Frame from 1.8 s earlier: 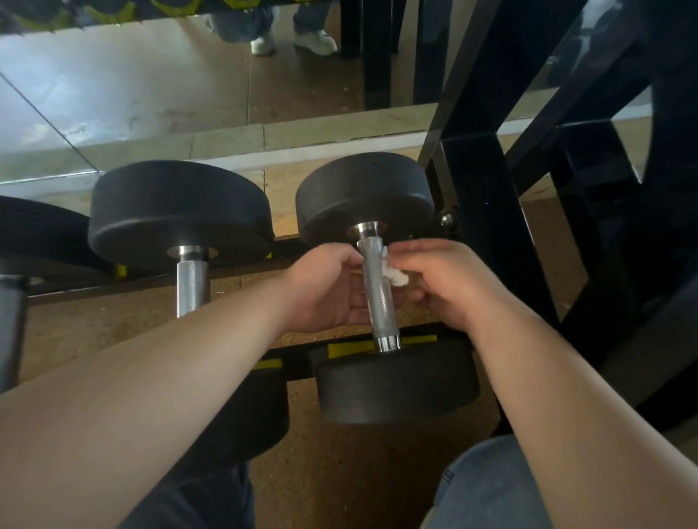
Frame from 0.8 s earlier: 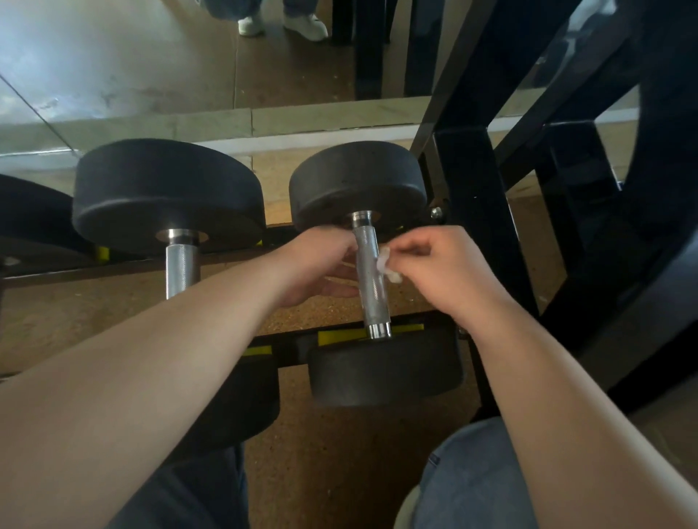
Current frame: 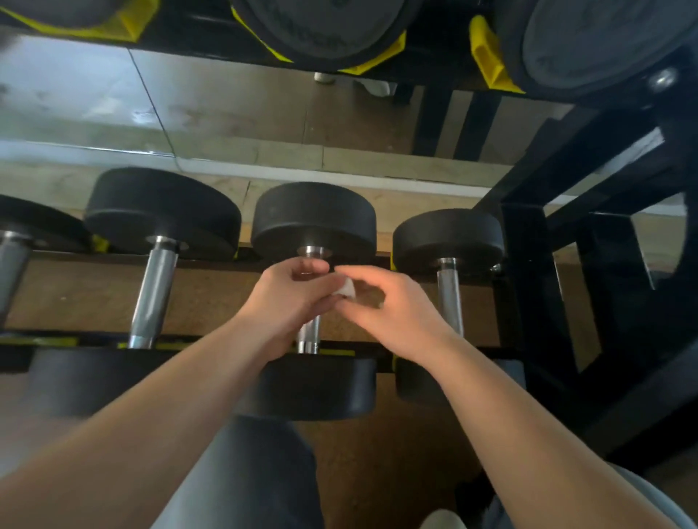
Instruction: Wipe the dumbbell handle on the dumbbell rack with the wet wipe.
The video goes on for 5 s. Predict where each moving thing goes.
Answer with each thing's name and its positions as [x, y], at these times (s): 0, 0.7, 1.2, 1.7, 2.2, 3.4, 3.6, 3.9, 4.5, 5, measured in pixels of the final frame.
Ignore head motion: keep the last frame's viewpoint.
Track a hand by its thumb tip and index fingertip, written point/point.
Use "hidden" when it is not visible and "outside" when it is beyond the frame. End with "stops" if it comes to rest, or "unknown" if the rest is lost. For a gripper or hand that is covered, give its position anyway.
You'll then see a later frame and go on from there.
small white wet wipe: [346, 288] [310, 295] [305, 332] [299, 297] [314, 271] [326, 277] [328, 278] [328, 281] [329, 289] [323, 339]
left hand: [344, 278]/[332, 271] [313, 302]/[306, 270] [307, 308]/[306, 274] [291, 308]/[304, 278] [289, 305]/[303, 276] [290, 298]/[301, 271] stops
right hand: [337, 296]/[334, 263] [314, 300]/[309, 288] [309, 336]/[302, 331] [302, 297]/[291, 289] [317, 268]/[312, 258] [330, 335]/[313, 334] [332, 296]/[314, 284] [329, 308]/[313, 298] [324, 297]/[322, 289] [324, 326]/[319, 327]

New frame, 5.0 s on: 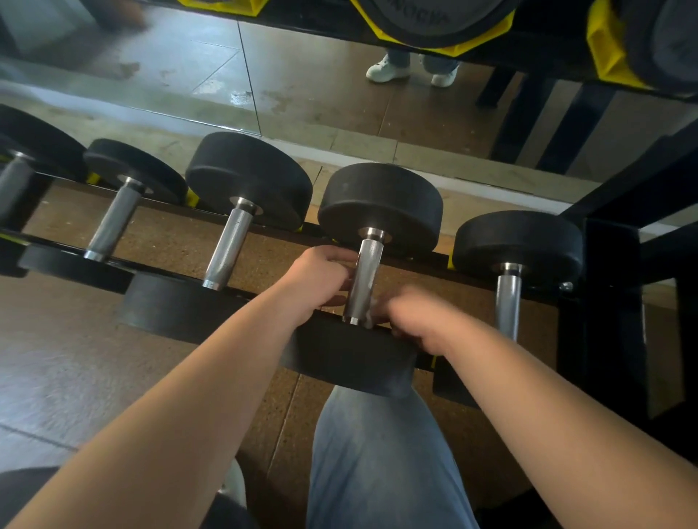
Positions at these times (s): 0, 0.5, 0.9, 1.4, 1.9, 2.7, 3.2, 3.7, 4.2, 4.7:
small white wet wipe: [370, 319] [362, 301] [355, 286] [338, 298] [344, 276] [342, 279] [341, 280] [364, 253] [350, 292] [353, 278]
left hand: [347, 274]/[360, 253] [347, 273]/[363, 260] [350, 272]/[371, 262] [342, 269]/[355, 265] [343, 262]/[351, 254] [340, 231]/[349, 230] [348, 272]/[355, 254] [366, 265]/[365, 252] [346, 295]/[357, 290] [354, 291]/[369, 291]
right hand: [373, 306]/[368, 307] [375, 306]/[367, 307] [354, 286]/[360, 285] [342, 295]/[345, 289] [345, 277]/[348, 272] [338, 290]/[340, 291] [341, 279]/[343, 276] [377, 251]/[371, 233] [382, 252]/[372, 238] [394, 278]/[382, 280]

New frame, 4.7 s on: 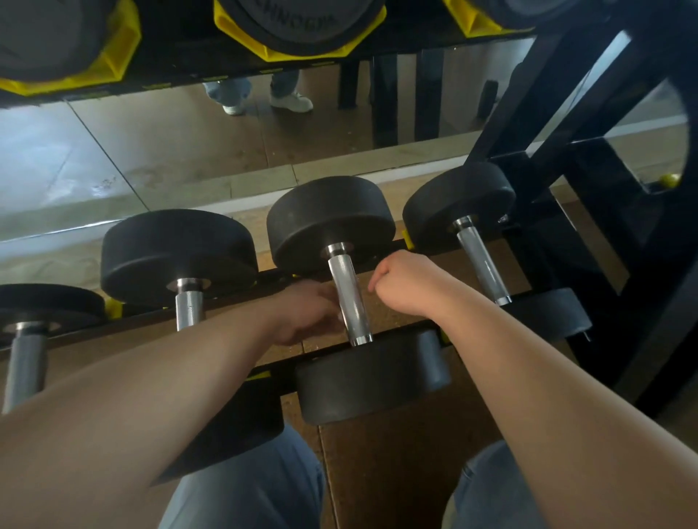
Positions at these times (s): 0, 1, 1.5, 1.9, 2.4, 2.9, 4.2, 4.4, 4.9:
small white wet wipe: [337, 301] [329, 274] [331, 282] [332, 270] [353, 286] [352, 278] [328, 269] [325, 268] [354, 273]
left hand: [344, 313]/[357, 305] [340, 275]/[351, 269] [340, 283]/[349, 274] [329, 269]/[329, 264] [352, 275]/[349, 275] [354, 267]/[352, 266] [340, 309]/[351, 305] [320, 269]/[323, 265] [348, 259]/[348, 258]
right hand: [378, 280]/[367, 288] [384, 277]/[368, 280] [386, 279]/[368, 280] [378, 282]/[361, 285] [372, 278]/[358, 283] [378, 269]/[361, 273] [384, 272]/[365, 273] [378, 274]/[358, 273] [371, 271]/[358, 270]

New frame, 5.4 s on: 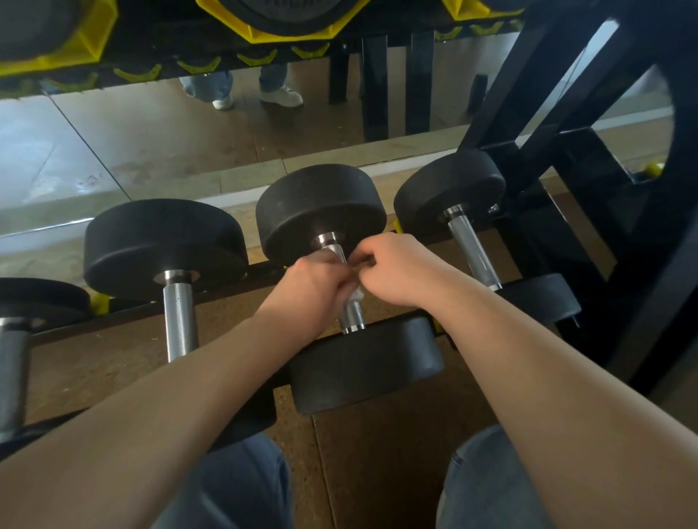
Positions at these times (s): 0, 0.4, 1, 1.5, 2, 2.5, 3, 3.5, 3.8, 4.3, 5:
small white wet wipe: [357, 293] [342, 251] [351, 275] [290, 256] [173, 304] [162, 333] [170, 293] [188, 296] [195, 314] [206, 342] hidden
left hand: [353, 283]/[355, 280] [314, 266]/[314, 255] [335, 273]/[327, 262] [286, 246]/[296, 245] [167, 300]/[162, 290] [169, 334]/[164, 301] [160, 334]/[165, 298] [165, 341]/[170, 299] [166, 339]/[165, 297] [170, 336]/[170, 299] [154, 350]/[166, 300]
right hand: [361, 266]/[346, 259] [345, 246]/[341, 243] [354, 281]/[352, 283] [286, 259]/[284, 250] [163, 297]/[164, 282] [162, 334]/[156, 329] [170, 287]/[163, 279] [179, 293]/[179, 286] [196, 362]/[205, 348] [202, 340]/[204, 337] [220, 353]/[205, 355]

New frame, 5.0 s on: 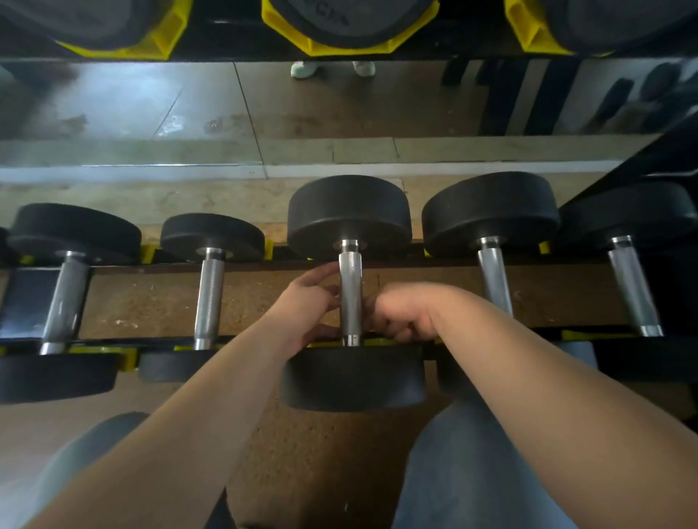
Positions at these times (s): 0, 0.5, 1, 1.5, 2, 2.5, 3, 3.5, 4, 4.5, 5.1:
small white wet wipe: hidden hidden [353, 293] [336, 265] [330, 271] [333, 284] [336, 253] hidden hidden hidden [341, 330]
left hand: [329, 305]/[343, 265] [327, 299]/[338, 266] [340, 302]/[340, 262] [330, 302]/[339, 274] [319, 291]/[331, 278] [329, 283]/[331, 282] [331, 260]/[337, 258] [345, 297]/[358, 295] [343, 303]/[354, 304] [337, 302]/[337, 302] [343, 325]/[342, 324]
right hand: [378, 322]/[357, 319] [372, 315]/[356, 312] [351, 290]/[350, 285] [337, 260]/[332, 249] [329, 262]/[325, 255] [333, 281]/[337, 278] [362, 270]/[360, 251] [372, 280]/[366, 264] [375, 280]/[366, 265] [365, 276]/[362, 265] [361, 278]/[362, 266]

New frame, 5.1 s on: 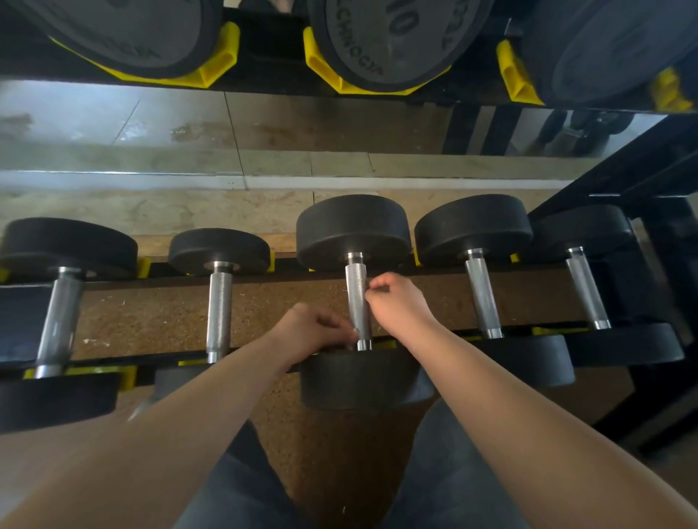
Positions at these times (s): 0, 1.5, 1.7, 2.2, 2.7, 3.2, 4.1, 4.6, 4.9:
small white wet wipe: [354, 336] hidden hidden hidden hidden hidden [369, 282] [370, 281] [373, 316]
left hand: [357, 331]/[354, 331] [349, 311]/[357, 308] [353, 297]/[363, 293] [351, 304]/[362, 302] [366, 318]/[365, 315] [369, 314]/[370, 312] [354, 303]/[347, 281] [353, 305]/[348, 284] [357, 306]/[349, 288]
right hand: [369, 287]/[367, 276] [376, 282]/[367, 279] [376, 282]/[367, 279] [380, 284]/[369, 278] [377, 281]/[368, 280] [381, 280]/[367, 274] [372, 278]/[365, 271] [368, 279]/[364, 280] [368, 313]/[370, 314]

